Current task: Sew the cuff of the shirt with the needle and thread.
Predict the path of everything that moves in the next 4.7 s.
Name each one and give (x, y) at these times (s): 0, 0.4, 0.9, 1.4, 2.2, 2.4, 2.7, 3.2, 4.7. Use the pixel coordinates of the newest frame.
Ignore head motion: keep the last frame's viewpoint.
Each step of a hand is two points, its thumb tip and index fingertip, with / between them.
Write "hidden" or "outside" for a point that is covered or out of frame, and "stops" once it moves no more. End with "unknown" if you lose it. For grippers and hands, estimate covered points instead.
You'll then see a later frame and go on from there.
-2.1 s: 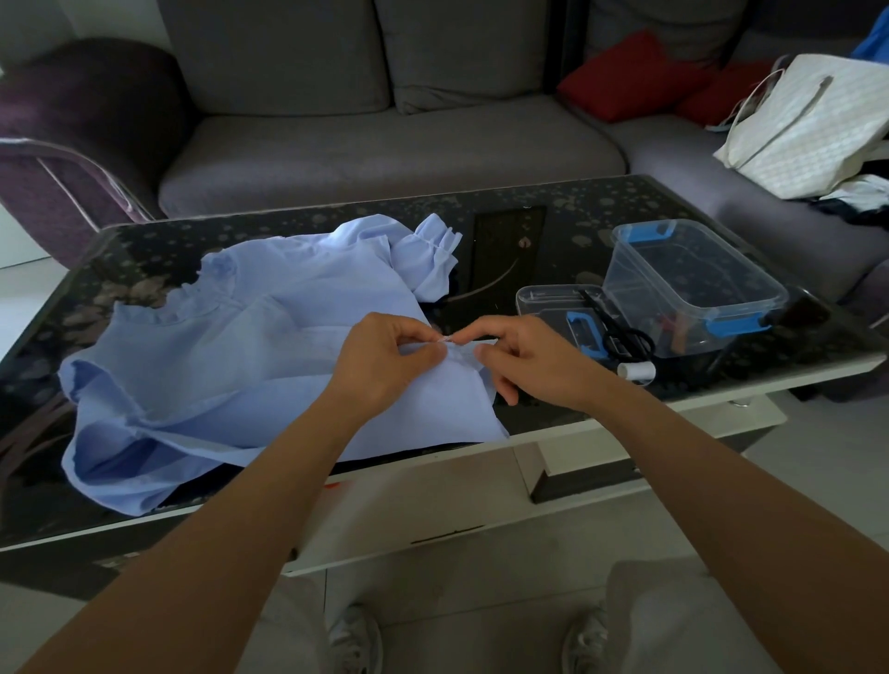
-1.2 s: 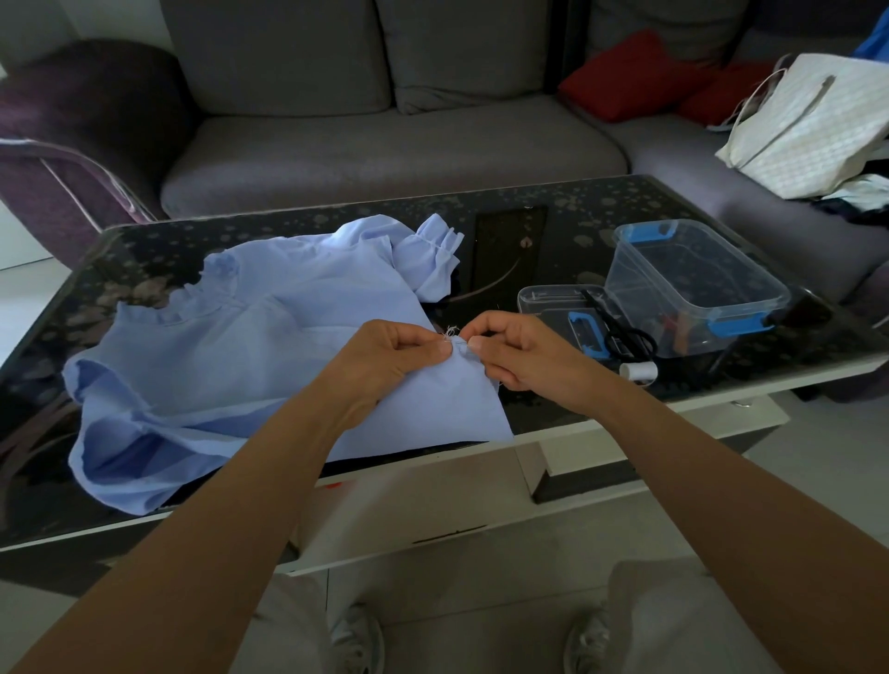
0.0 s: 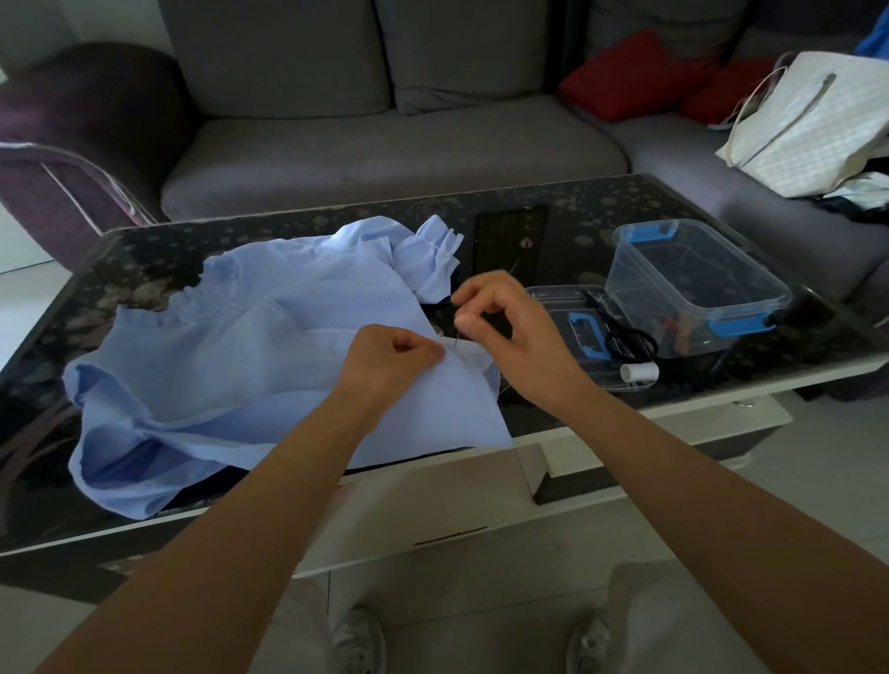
sewing needle with white thread: (453, 318) (454, 311) (455, 303) (478, 294) (508, 289) (467, 314) (455, 312) (569, 269) (474, 306)
left hand: (441, 344)/(441, 357) (411, 326)/(413, 337) (431, 329)/(434, 339) (424, 327)/(427, 339) (422, 327)/(426, 337) (430, 330)/(432, 341) (434, 335)/(436, 343) (417, 327)/(422, 338) (424, 336)/(417, 348)
right hand: (457, 314)/(460, 318) (631, 256)/(627, 252) (441, 331)/(443, 331) (468, 316)/(460, 306) (490, 306)/(484, 278) (450, 332)/(446, 321) (451, 334)/(451, 336) (555, 274)/(551, 278) (455, 329)/(458, 341)

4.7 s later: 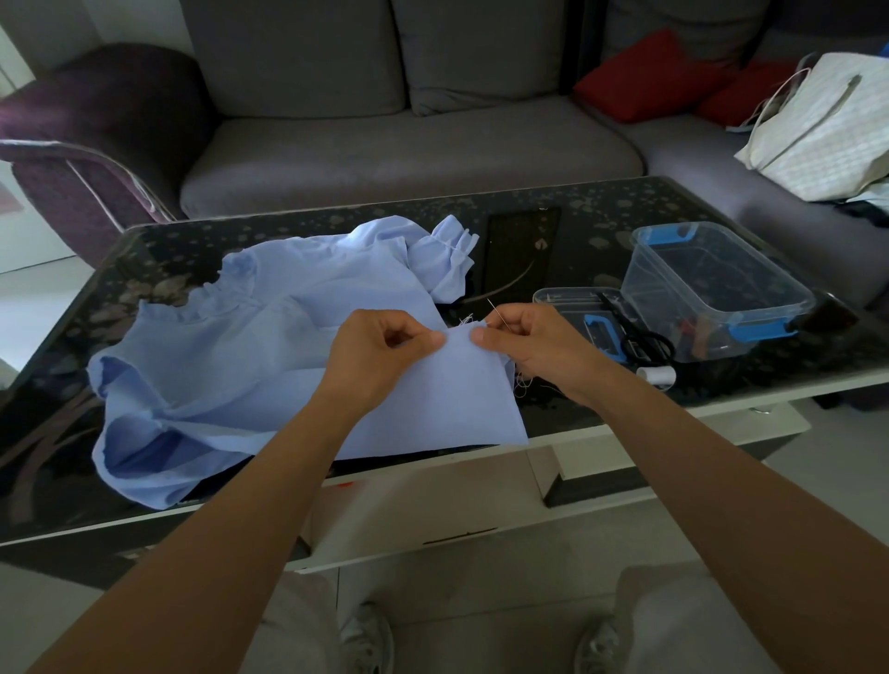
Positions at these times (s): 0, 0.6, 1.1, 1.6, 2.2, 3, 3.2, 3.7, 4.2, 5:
sewing needle with white thread: (492, 306) (492, 306) (474, 305) (472, 330) (477, 339) (473, 339) (472, 337) (462, 333) (454, 335) (570, 233)
left hand: (441, 335)/(434, 347) (455, 331)/(460, 333) (450, 325)/(456, 323) (449, 322)/(457, 322) (452, 333)/(457, 333) (452, 339)/(459, 342) (455, 340)/(465, 342) (461, 341)/(469, 342) (459, 340)/(466, 340) (433, 331)/(437, 341)
right hand: (472, 329)/(475, 341) (472, 329)/(480, 343) (490, 317)/(481, 316) (485, 331)/(468, 320) (486, 343)/(464, 305) (489, 338)/(471, 340) (492, 337)/(471, 339) (478, 332)/(471, 339) (480, 331)/(470, 322) (543, 248)/(536, 257)

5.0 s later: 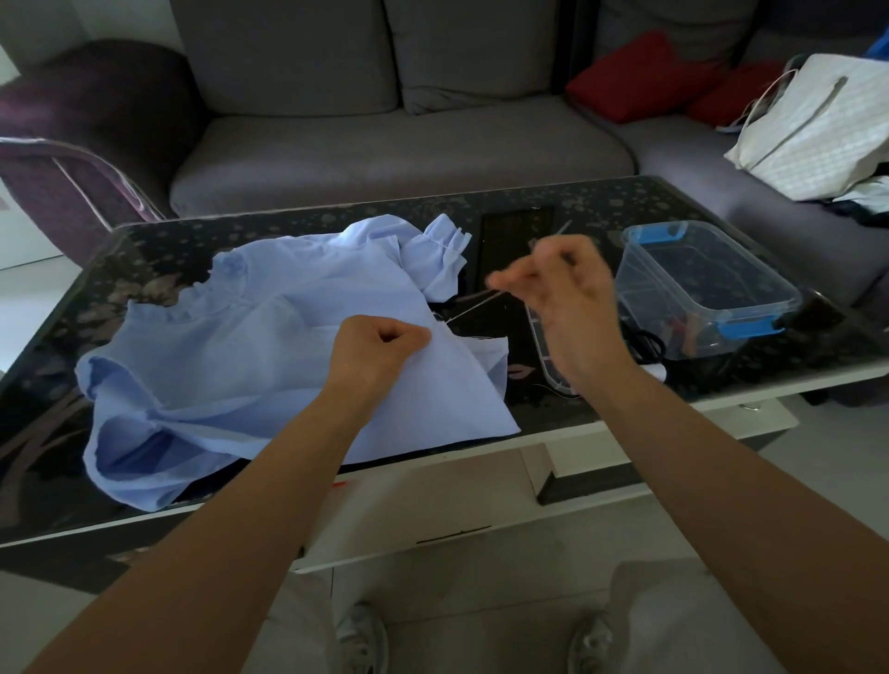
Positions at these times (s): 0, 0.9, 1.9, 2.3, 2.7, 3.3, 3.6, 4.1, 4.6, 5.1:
sewing needle with white thread: (560, 232) (506, 284) (494, 298) (504, 295) (457, 305) (496, 295) (456, 307) (462, 302) (493, 333) (492, 296)
left hand: (425, 330)/(428, 340) (420, 319)/(426, 328) (429, 324)/(434, 333) (426, 319)/(429, 329) (441, 325)/(443, 333) (423, 316)/(427, 325) (432, 319)/(441, 324) (437, 321)/(445, 324) (425, 312)/(429, 320) (444, 324)/(445, 326)
right hand: (534, 247)/(526, 256) (495, 306)/(500, 313) (486, 318)/(492, 323) (504, 317)/(497, 305) (449, 330)/(453, 331) (490, 331)/(484, 320) (433, 338)/(447, 337) (444, 329)/(448, 338) (486, 364)/(467, 344) (462, 320)/(467, 325)

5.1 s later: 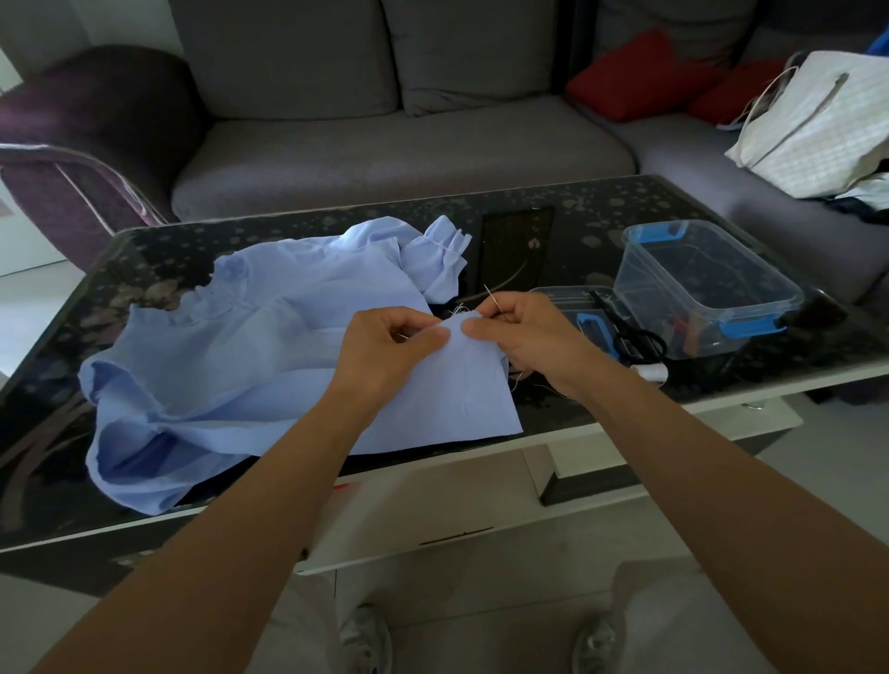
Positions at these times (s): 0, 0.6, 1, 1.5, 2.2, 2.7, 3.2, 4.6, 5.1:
sewing needle with white thread: (492, 297) (490, 296) (478, 284) (465, 326) (469, 335) (463, 340) (466, 343) (457, 333) (455, 327)
right hand: (462, 321)/(467, 326) (463, 322)/(465, 327) (499, 300)/(485, 293) (484, 326)/(461, 321) (485, 340)/(459, 291) (477, 353)/(447, 331) (488, 341)/(463, 342) (485, 333)/(457, 337) (466, 329)/(462, 334)

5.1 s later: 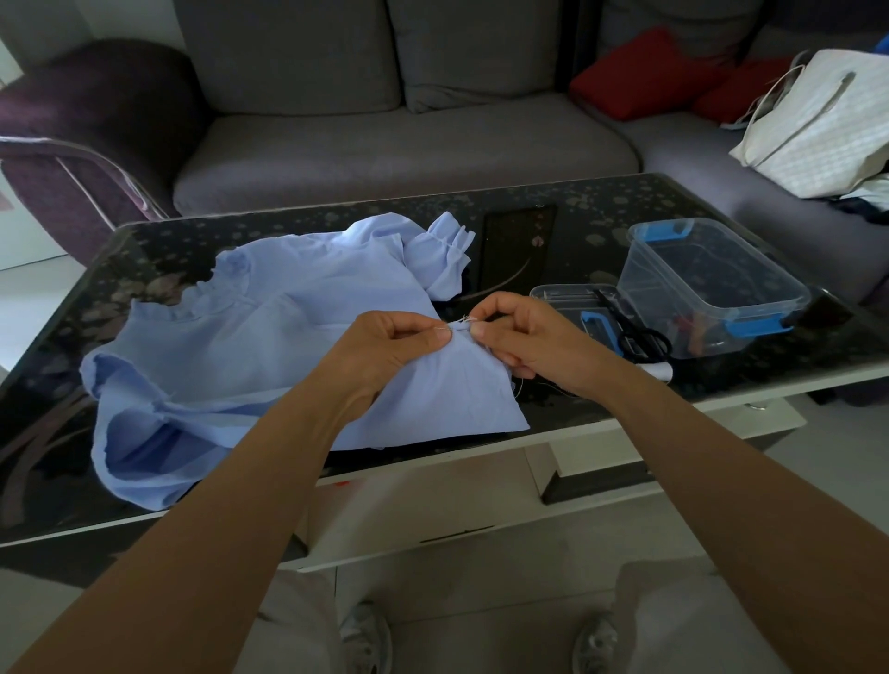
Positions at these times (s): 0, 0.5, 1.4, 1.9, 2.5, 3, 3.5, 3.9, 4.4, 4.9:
sewing needle with white thread: (460, 324) (446, 332) (451, 331) (551, 223) (464, 300) (461, 304) (574, 252) (493, 284) (538, 280) (476, 299)
left hand: (448, 334)/(452, 334) (453, 336)/(460, 339) (451, 331)/(458, 331) (417, 322)/(423, 335) (433, 320)/(440, 327) (445, 322)/(451, 330) (408, 309)/(413, 324) (428, 316)/(435, 323) (414, 310)/(419, 318) (433, 320)/(439, 325)
right hand: (472, 326)/(467, 331) (465, 329)/(460, 328) (453, 330)/(452, 322) (536, 241)/(527, 252) (455, 329)/(458, 319) (454, 327)/(458, 322) (553, 272)/(555, 275) (485, 305)/(478, 296) (530, 301)/(535, 312) (467, 322)/(456, 310)

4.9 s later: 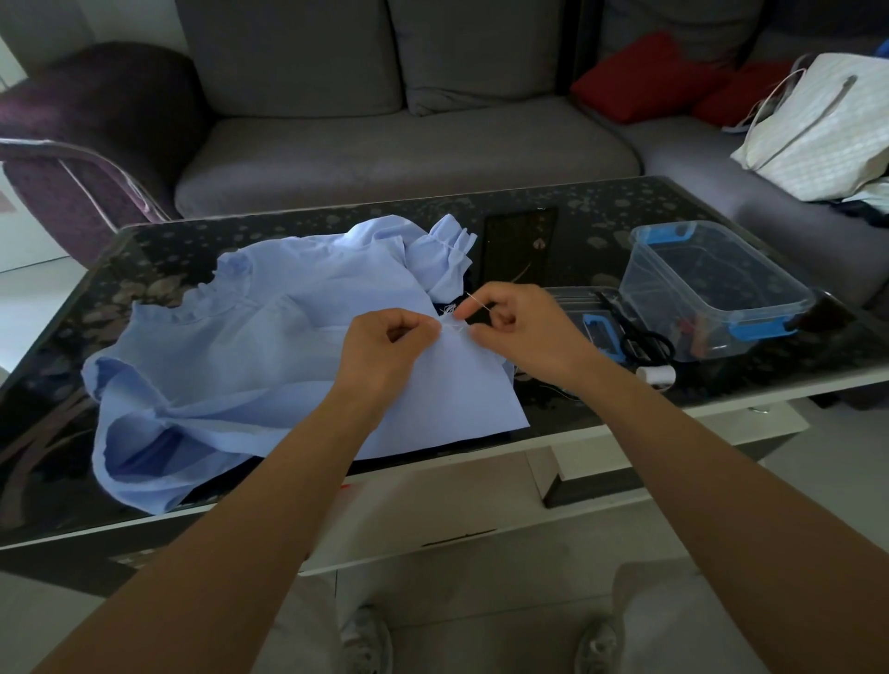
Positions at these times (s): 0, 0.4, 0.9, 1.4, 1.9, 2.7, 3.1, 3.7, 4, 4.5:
sewing needle with white thread: (478, 302) (536, 298) (478, 315) (480, 310) (487, 374) (505, 301) (511, 299) (506, 300) (506, 302) (488, 288)
left hand: (435, 322)/(441, 327) (425, 316)/(431, 323) (436, 322)/(441, 329) (436, 319)/(441, 326) (431, 317)/(438, 323) (430, 332)/(430, 339) (427, 325)/(430, 339) (420, 305)/(424, 328) (451, 320)/(452, 329) (446, 313)/(449, 316)
right hand: (469, 324)/(458, 312) (525, 314)/(530, 333) (462, 334)/(459, 327) (464, 333)/(466, 338) (475, 398)/(476, 401) (477, 325)/(480, 329) (484, 319)/(484, 325) (481, 323)/(481, 333) (484, 323)/(481, 334) (502, 304)/(483, 301)

